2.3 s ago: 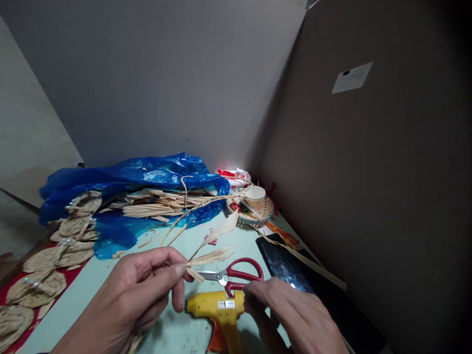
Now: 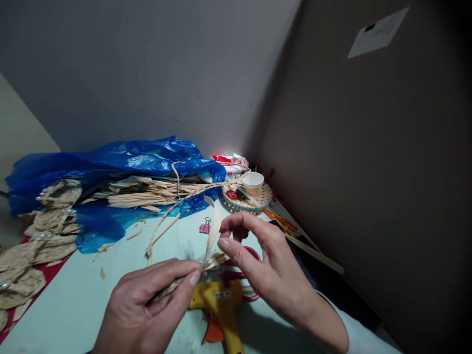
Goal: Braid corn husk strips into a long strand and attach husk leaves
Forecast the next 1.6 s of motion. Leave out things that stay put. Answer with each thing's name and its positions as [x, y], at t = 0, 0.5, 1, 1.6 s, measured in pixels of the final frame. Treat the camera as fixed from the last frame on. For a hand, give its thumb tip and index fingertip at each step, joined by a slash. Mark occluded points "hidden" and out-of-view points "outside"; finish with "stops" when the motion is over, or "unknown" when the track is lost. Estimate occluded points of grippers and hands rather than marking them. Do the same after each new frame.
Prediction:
braided corn husk strand with leaf: [201, 267] [206, 276] [202, 274] [203, 274]
left hand: [198, 278]/[204, 271] [207, 282]/[209, 290] [203, 275]/[197, 300] [209, 278]/[202, 298]
right hand: [219, 241]/[218, 239] [209, 255]/[219, 260] [209, 262]/[213, 261] [210, 271]/[204, 280]

